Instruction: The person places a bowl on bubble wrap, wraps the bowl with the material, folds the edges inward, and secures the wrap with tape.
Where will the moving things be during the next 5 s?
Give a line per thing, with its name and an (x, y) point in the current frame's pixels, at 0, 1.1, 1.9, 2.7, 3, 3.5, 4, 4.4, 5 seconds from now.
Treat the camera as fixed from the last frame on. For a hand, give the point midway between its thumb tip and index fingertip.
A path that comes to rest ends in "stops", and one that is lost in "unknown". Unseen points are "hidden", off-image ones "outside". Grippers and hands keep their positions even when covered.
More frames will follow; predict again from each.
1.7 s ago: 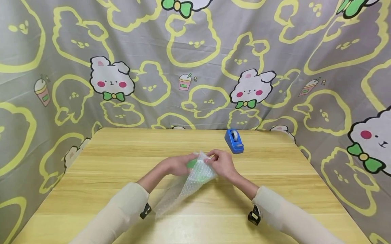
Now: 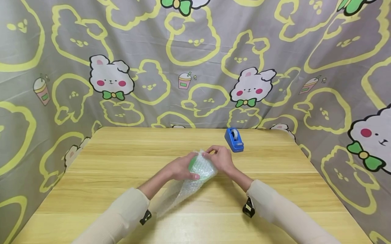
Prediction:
left hand: (199, 166) (200, 166) (200, 166) (200, 165) (200, 165) (200, 166) (189, 164) (181, 173) (178, 178)
right hand: (205, 155) (207, 153) (202, 163) stops

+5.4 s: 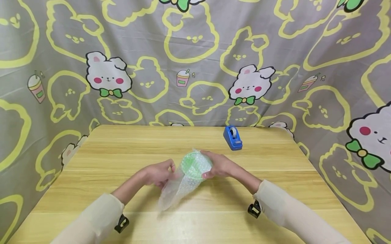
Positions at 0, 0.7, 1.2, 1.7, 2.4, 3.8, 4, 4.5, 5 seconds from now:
clear bubble wrap sheet: (187, 180) (189, 175) (196, 169) stops
left hand: (176, 177) (175, 175) (187, 168) (193, 162) (194, 163) (194, 164) (194, 165) (193, 168) (193, 173)

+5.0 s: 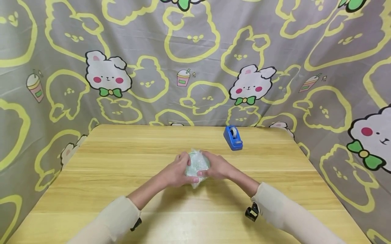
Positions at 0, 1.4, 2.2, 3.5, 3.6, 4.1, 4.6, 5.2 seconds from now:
right hand: (199, 163) (197, 157) (198, 156) (199, 156) (199, 156) (199, 155) (204, 148) (228, 132)

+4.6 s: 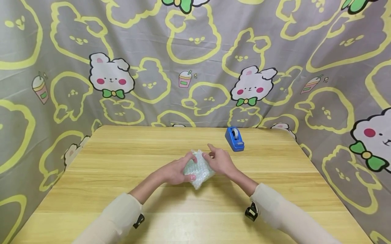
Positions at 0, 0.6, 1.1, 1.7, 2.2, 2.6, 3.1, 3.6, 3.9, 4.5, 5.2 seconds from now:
right hand: (206, 149) (230, 133) (241, 136) (240, 143) (240, 142) (239, 140) (243, 137) (246, 143) (245, 145) (245, 150) (248, 151)

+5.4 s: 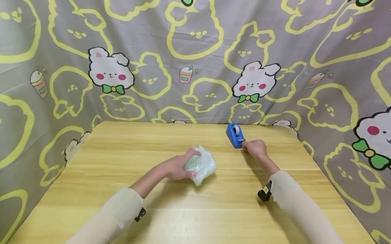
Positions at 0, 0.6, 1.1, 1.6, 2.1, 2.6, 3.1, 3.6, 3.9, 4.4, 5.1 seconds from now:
strip of clear tape: (243, 143) (233, 143) (220, 148) (202, 152) (199, 155) (201, 156) (202, 156) (202, 156) (203, 155) (209, 152) (210, 153)
right hand: (248, 149) (237, 145) (221, 146) (205, 154) (202, 156) (203, 155) (205, 154) (207, 157) (208, 156) (212, 152) (215, 153)

